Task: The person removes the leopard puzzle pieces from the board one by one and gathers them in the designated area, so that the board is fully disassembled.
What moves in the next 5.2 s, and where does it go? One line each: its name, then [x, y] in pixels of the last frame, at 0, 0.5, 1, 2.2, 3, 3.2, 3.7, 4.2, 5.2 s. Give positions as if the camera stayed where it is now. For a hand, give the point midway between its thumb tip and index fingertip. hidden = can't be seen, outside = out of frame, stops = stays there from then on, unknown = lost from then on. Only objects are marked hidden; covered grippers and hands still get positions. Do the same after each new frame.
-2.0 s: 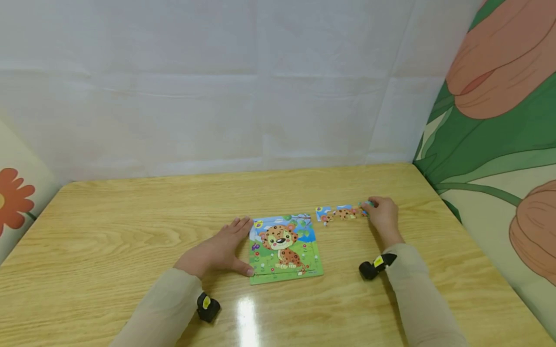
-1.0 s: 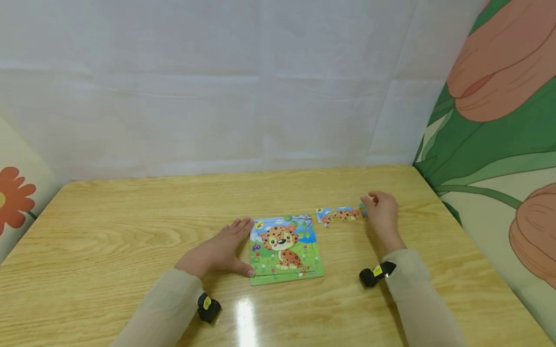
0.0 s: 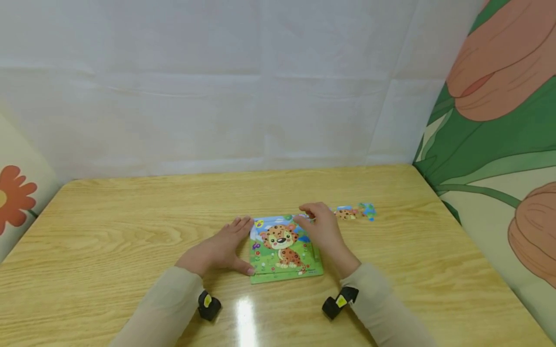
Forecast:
right hand: [278, 213] [255, 229] [247, 234] [248, 243] [249, 243] [249, 243] [248, 243] [247, 243] [244, 241]

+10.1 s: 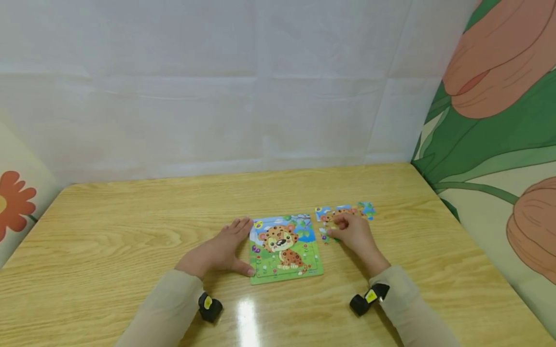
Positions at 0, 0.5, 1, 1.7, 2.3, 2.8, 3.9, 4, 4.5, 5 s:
right hand: [312, 225] [314, 215] [302, 212] [280, 220] [268, 226] [263, 233] [261, 239] stops

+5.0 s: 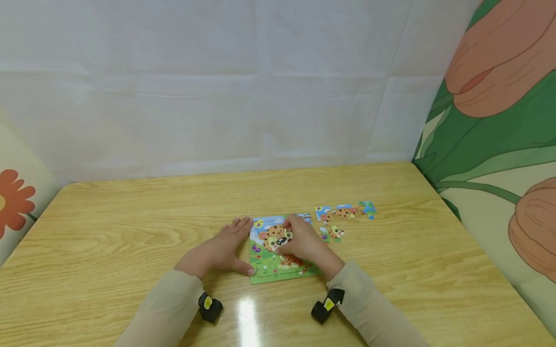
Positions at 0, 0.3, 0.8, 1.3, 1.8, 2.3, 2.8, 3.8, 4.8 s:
puzzle piece with leopard nose and eye: [284, 240] [284, 240] [284, 240] [285, 239] [286, 237] [287, 233] [292, 233] [328, 229] [353, 230]
right hand: [262, 237] [261, 237] [262, 238] [261, 237] [261, 236] [265, 228] [274, 222] [307, 217] [332, 216]

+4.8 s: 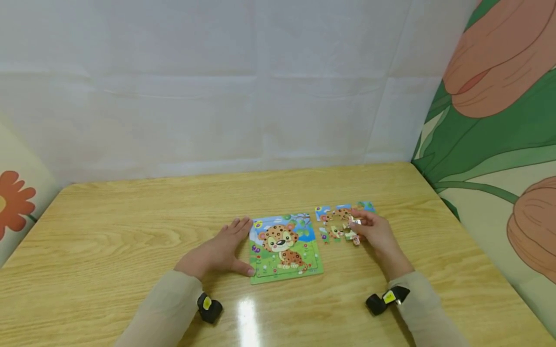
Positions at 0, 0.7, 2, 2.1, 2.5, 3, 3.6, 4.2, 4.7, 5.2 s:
right hand: [331, 217] [333, 220] [333, 221] [333, 221] [334, 216] [330, 208] [302, 212] [282, 227] [276, 239] [276, 240]

